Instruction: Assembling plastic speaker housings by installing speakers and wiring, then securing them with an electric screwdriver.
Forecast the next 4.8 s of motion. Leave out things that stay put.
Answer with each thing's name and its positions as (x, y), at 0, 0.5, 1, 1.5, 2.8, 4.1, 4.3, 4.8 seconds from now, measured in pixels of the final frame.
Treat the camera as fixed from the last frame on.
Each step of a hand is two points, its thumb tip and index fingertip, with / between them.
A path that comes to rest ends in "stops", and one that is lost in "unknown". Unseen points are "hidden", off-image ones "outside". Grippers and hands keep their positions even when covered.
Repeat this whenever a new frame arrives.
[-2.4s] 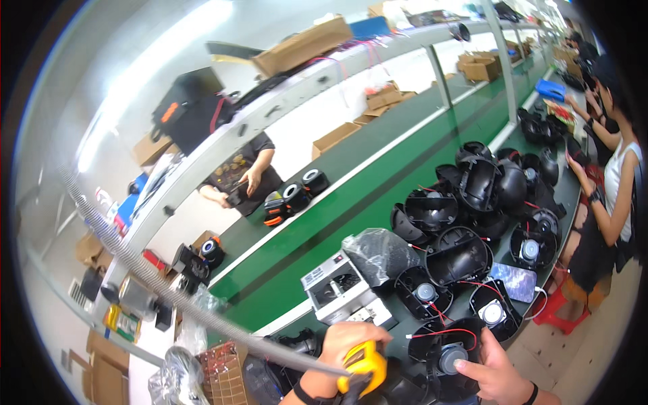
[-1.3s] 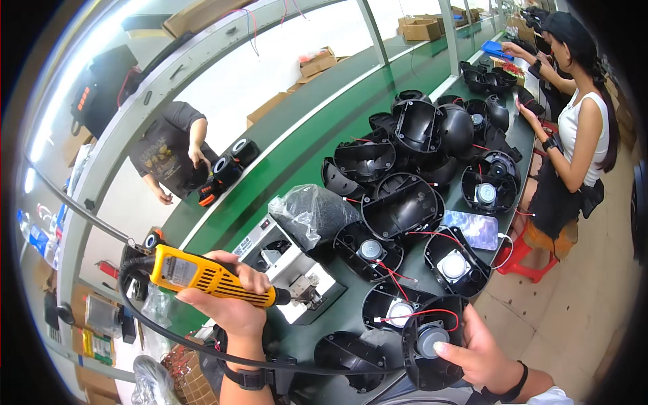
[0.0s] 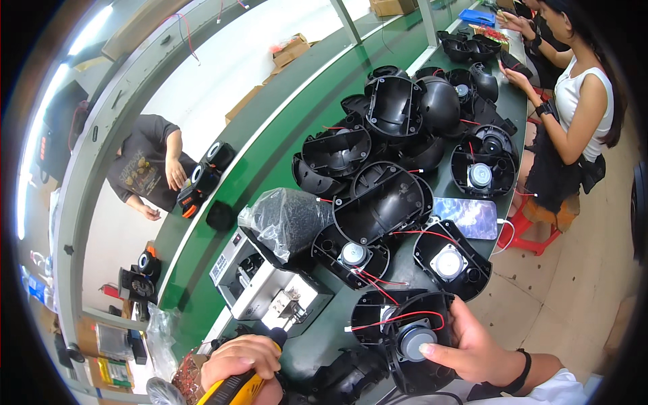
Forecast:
yellow electric screwdriver: (239, 386) (257, 391) (195, 309) (155, 364) (155, 364) (295, 380) (299, 372) (190, 306)
black housing with speaker and red wire: (420, 342) (419, 354) (422, 384) outside (375, 364) hidden hidden (321, 384)
left hand: outside/(251, 361) outside/(257, 354) (144, 333)/(204, 286) (266, 389)/(226, 378) (243, 315)/(234, 311) outside/(322, 388) outside/(332, 393) (150, 305)/(188, 280)
right hand: (423, 350)/(422, 300) (419, 360)/(418, 307) (422, 386)/(417, 341) outside/(393, 374) (383, 360)/(390, 309) (307, 360)/(310, 313) (307, 358)/(309, 313) (311, 347)/(316, 311)

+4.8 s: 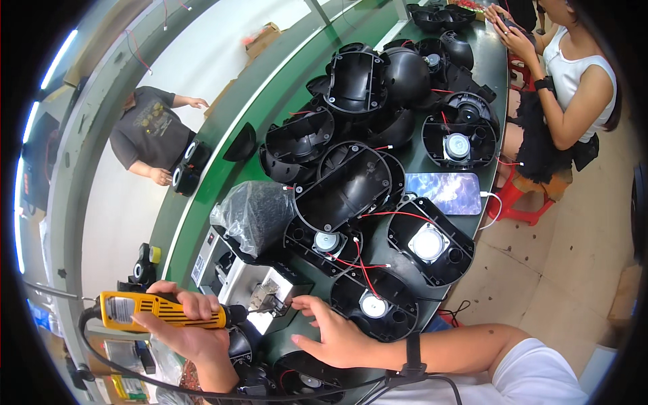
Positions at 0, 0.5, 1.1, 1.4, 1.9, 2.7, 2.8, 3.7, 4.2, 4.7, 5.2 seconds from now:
yellow electric screwdriver: (167, 311) (164, 376) (178, 328) (181, 384) (180, 389) outside outside outside (208, 380) (191, 360) (160, 300)
left hand: (134, 314)/(165, 286) (151, 403)/(165, 345) (136, 345)/(189, 312) outside/(190, 343) outside/(197, 354) unknown
right hand: (296, 339)/(298, 302) (306, 340)/(299, 300) (313, 334)/(303, 297) (314, 334)/(302, 297) (313, 334)/(302, 298) (322, 391)/(313, 385) (330, 399)/(319, 393) (216, 275)/(206, 269) (213, 274)/(200, 262) stops

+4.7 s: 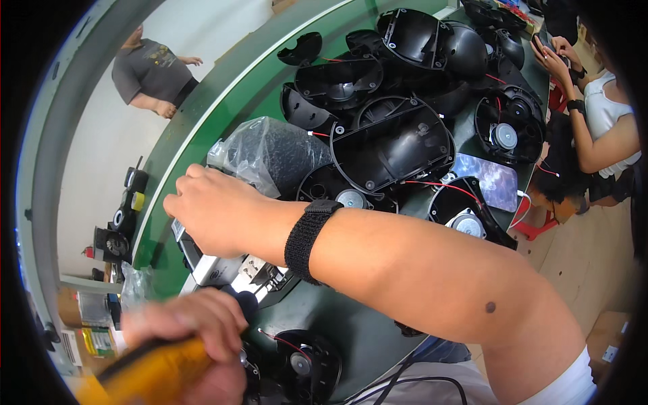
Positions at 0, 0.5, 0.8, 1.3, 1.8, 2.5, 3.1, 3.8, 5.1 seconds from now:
yellow electric screwdriver: (162, 364) (127, 257) (130, 374) (166, 394) (181, 393) (144, 388) outside (148, 301) (172, 319)
left hand: outside/(169, 316) (82, 256)/(150, 227) outside/(121, 335) outside/(193, 335) outside/(194, 348) outside/(146, 347) outside (93, 345)/(123, 255) (105, 339)/(125, 329)
right hand: (196, 220)/(186, 212) (200, 221)/(187, 210) (205, 218)/(190, 209) (203, 218)/(186, 209) (205, 219)/(187, 208) (206, 218)/(188, 206) (208, 216)/(190, 206) (199, 208)/(183, 189) (193, 205)/(180, 192)

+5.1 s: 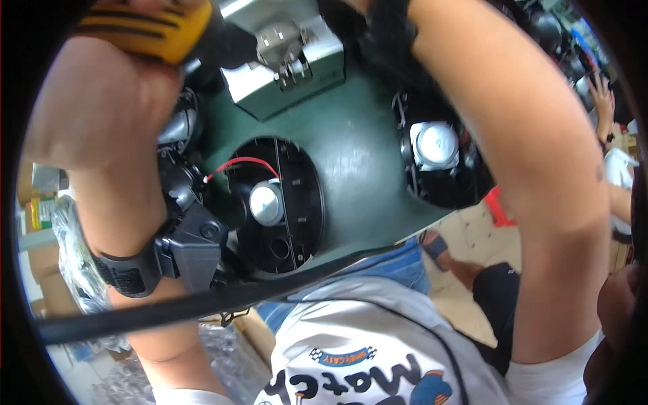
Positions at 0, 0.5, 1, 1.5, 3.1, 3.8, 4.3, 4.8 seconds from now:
yellow electric screwdriver: (142, 25) hidden hidden hidden hidden hidden hidden (86, 305)
right hand: outside (332, 108)/(285, 60) (300, 142)/(314, 110) (307, 146)/(325, 111) unknown

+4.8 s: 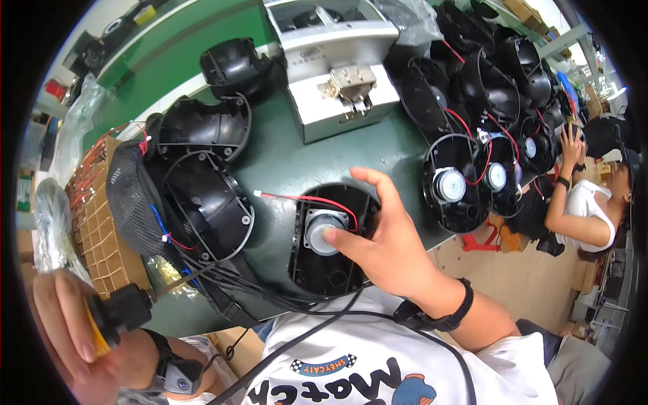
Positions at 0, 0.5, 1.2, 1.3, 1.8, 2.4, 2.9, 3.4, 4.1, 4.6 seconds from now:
yellow electric screwdriver: (86, 329) (64, 248) (84, 51) stops
black housing with speaker and red wire: (332, 238) (326, 241) (436, 231) (438, 236) (464, 245) (458, 248) (447, 247) (441, 235) (468, 224) (483, 224)
right hand: (339, 231)/(362, 181) (318, 234)/(341, 194) (422, 226)/(418, 173) (423, 237)/(427, 178) (435, 261)/(451, 178) (428, 269)/(440, 182) (425, 263)/(437, 184) (433, 237)/(426, 173) (454, 241)/(452, 170) (472, 248)/(461, 171)

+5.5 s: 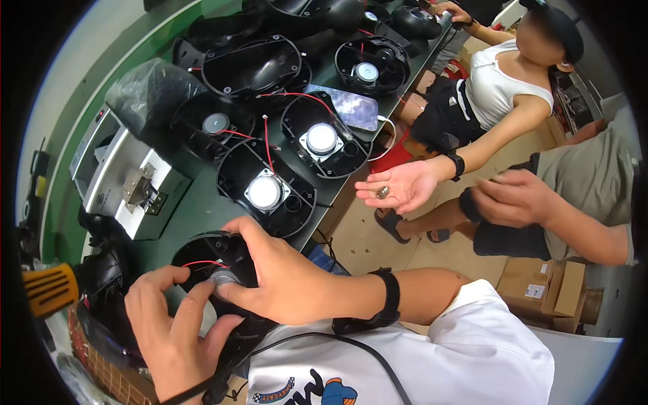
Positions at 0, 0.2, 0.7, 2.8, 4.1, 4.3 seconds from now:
yellow electric screwdriver: (49, 290) (49, 290) hidden hidden outside outside
black housing with speaker and red wire: (223, 283) (218, 283) (221, 281) (192, 287) stops
small metal ring: (382, 191) (382, 191) (382, 191) (361, 186) (244, 350) (241, 352)
left hand: (242, 335)/(204, 299) (215, 321)/(191, 296) (47, 250)/(35, 223) unknown
right hand: (223, 294)/(225, 238) (222, 289)/(224, 230) (217, 286)/(220, 239) (396, 177)/(347, 149) (242, 351)/(250, 345) (242, 353)/(247, 345)

